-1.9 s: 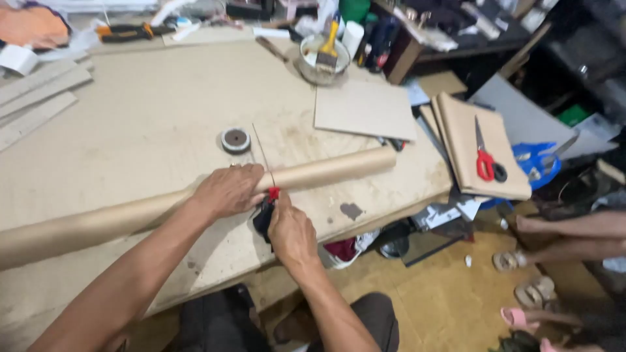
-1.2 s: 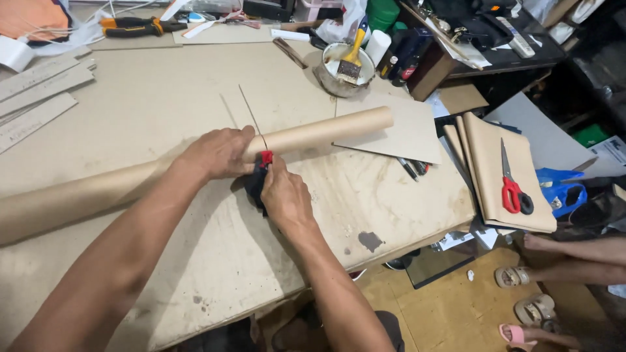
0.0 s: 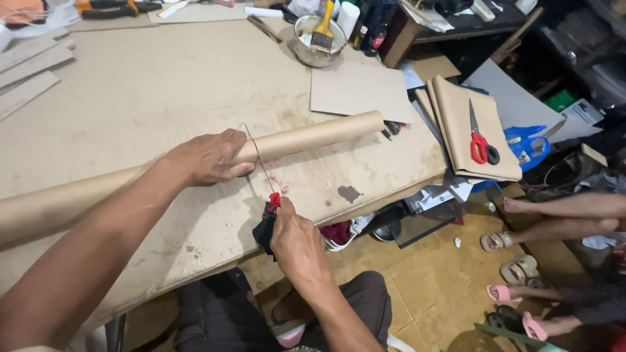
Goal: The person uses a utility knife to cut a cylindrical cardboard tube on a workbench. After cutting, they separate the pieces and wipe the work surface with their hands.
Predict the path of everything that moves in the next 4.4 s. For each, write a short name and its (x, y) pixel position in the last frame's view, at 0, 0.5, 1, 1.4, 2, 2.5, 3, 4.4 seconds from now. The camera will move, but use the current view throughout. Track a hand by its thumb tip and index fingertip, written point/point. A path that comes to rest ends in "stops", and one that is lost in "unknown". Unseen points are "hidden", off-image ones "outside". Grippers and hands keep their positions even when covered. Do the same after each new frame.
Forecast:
long brown cardboard tube: (191, 167) (189, 166) (199, 163) (202, 162) (201, 162) (201, 161) (205, 159) (207, 162)
knife with red and black handle: (274, 200) (269, 195) (276, 194) (275, 196) (257, 164) (271, 190) (258, 165) (258, 162)
right hand: (279, 216)/(281, 205) (281, 214)/(280, 199) (278, 211)/(277, 205) (276, 214)/(276, 209) (267, 180)/(267, 172) (273, 207)/(273, 201) (264, 182)/(264, 173) (260, 177)/(260, 174)

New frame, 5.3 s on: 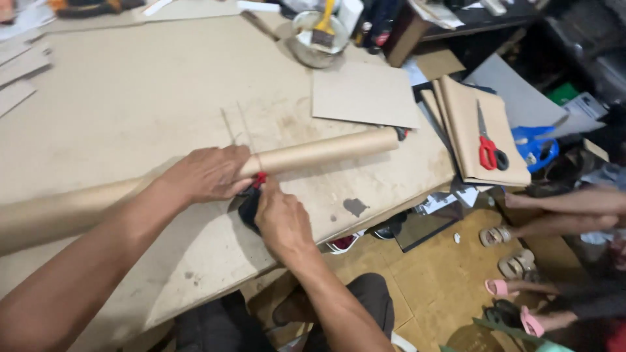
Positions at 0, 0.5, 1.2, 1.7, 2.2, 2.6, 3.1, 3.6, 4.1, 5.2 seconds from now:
long brown cardboard tube: (196, 181) (172, 196) (172, 184) (175, 187) (174, 192) (180, 186) (187, 184) stops
knife with red and black handle: (259, 179) (258, 180) (261, 172) (257, 179) (257, 179) (257, 179) (259, 183) (261, 185) (272, 212) (269, 206)
left hand: (251, 182)/(238, 167) (252, 180)/(242, 160) (252, 163)/(242, 161) (249, 150)/(235, 155) (250, 157)/(234, 159) (248, 149)/(235, 156) (249, 150)/(238, 159) (246, 150)/(236, 159) (247, 151)/(236, 161) (250, 155)/(240, 167)
right hand: (265, 191)/(266, 196) (267, 188)/(266, 189) (263, 191)/(267, 184) (264, 190)/(266, 193) (265, 193)/(267, 201) (264, 194)/(267, 202) (266, 197)/(266, 199) (267, 196)/(267, 197) (277, 229)/(280, 226) (274, 222)/(277, 226)

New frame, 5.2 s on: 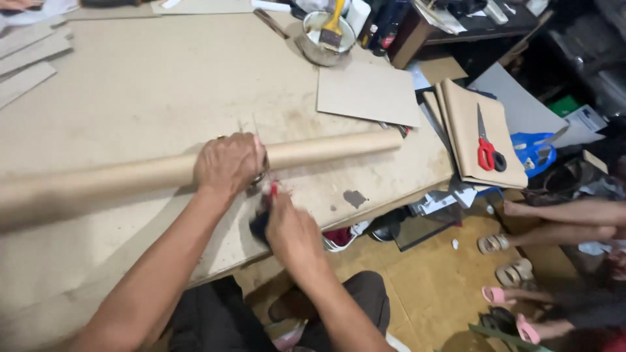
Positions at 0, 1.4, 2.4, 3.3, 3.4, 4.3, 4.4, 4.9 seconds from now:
long brown cardboard tube: (198, 169) (202, 176) (209, 172) stops
knife with red and black handle: (272, 192) (277, 201) (267, 189) (272, 192) (266, 182) (282, 209) (266, 187) (274, 191)
left hand: (256, 143)/(245, 156) (258, 174)/(244, 159) stops
right hand: (277, 206)/(278, 212) (277, 217)/(278, 219) (270, 204)/(266, 195) (276, 213)/(272, 191) (267, 198)/(269, 202) (289, 223)/(289, 229) (266, 196)/(270, 203) (269, 203)/(270, 203)

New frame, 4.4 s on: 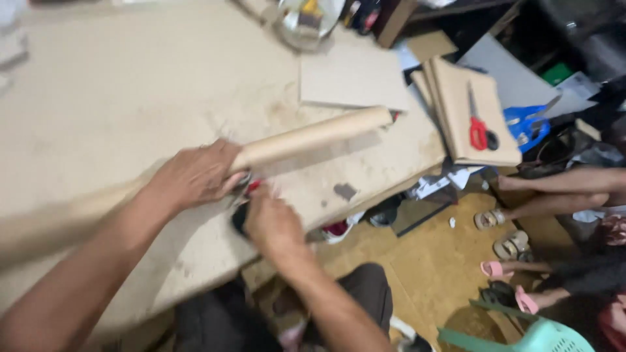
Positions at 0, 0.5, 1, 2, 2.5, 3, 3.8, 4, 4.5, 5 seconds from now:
long brown cardboard tube: (192, 177) (192, 179) (194, 176) (187, 190) (173, 223) (187, 217) (167, 230) (168, 230) (176, 194) (188, 187)
knife with red and black handle: (253, 187) (261, 191) (258, 187) (257, 180) (267, 201) (267, 197) (265, 197) (264, 200) (256, 176) (274, 208)
left hand: (242, 177)/(232, 159) (242, 178)/(228, 163) (245, 179)/(230, 161) (248, 186)/(236, 167) (258, 210)/(244, 189) (258, 209)/(244, 188) (255, 208)/(238, 188) (253, 206)/(235, 186) (248, 182)/(226, 165) (245, 180)/(225, 166)
right hand: (254, 197)/(259, 204) (257, 205)/(258, 204) (260, 208)/(257, 182) (260, 188)/(263, 201) (267, 211)/(273, 219) (270, 206)/(276, 212) (271, 206)/(274, 211) (272, 208)/(270, 212) (262, 190)/(264, 196) (280, 225)/(282, 229)

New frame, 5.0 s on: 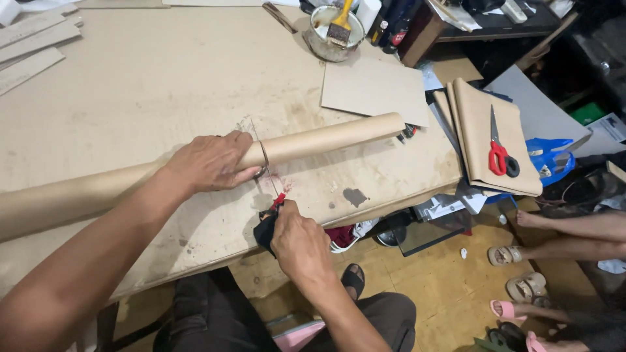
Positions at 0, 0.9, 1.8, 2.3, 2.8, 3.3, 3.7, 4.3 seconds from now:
long brown cardboard tube: (200, 169) (203, 167) (212, 162) (210, 163) (217, 163) (219, 159) (212, 166) (217, 165)
knife with red and black handle: (279, 199) (279, 194) (268, 166) (274, 188) (269, 170) (277, 190) (273, 168) (278, 182)
left hand: (255, 170)/(238, 154) (260, 172)/(252, 148) (258, 169)/(246, 154) (257, 171)/(246, 154) (258, 173)/(248, 157) (256, 169)/(245, 151) (259, 173)/(250, 155) (266, 171)/(251, 154)
right hand: (283, 216)/(284, 222) (281, 202)/(283, 212) (270, 177)/(272, 187) (273, 207)/(278, 210) (265, 180)/(266, 191) (276, 204)/(275, 214) (270, 176)/(270, 189) (284, 199)/(281, 195)

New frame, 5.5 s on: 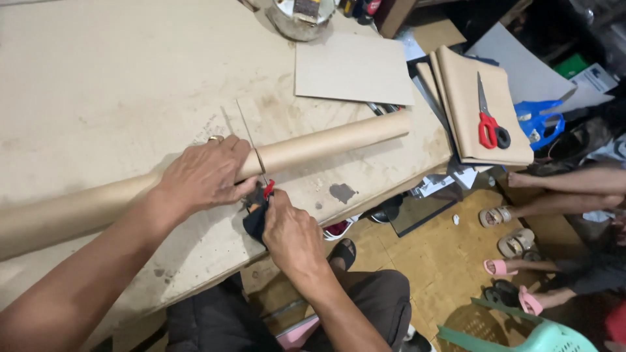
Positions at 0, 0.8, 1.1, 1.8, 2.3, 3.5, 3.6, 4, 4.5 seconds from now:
long brown cardboard tube: (202, 178) (198, 179) (196, 181) (198, 174) (195, 177) (159, 188) (157, 190) (156, 183) (168, 178)
knife with red and black handle: (268, 189) (262, 180) (261, 183) (261, 179) (276, 208) (255, 180) (255, 179) (255, 183) (262, 199)
left hand: (256, 182)/(236, 164) (254, 176)/(240, 159) (250, 179)/(234, 161) (249, 177)/(231, 161) (248, 177)/(237, 157) (253, 171)/(236, 152) (252, 171)/(234, 150) (247, 176)/(232, 149) (247, 173)/(236, 155)
right hand: (270, 207)/(271, 205) (271, 192)/(271, 198) (264, 205)/(265, 204) (263, 197)/(261, 204) (270, 226)/(286, 230) (268, 214)/(262, 179) (269, 212)/(264, 179) (267, 217)/(260, 182) (280, 233)/(269, 193)

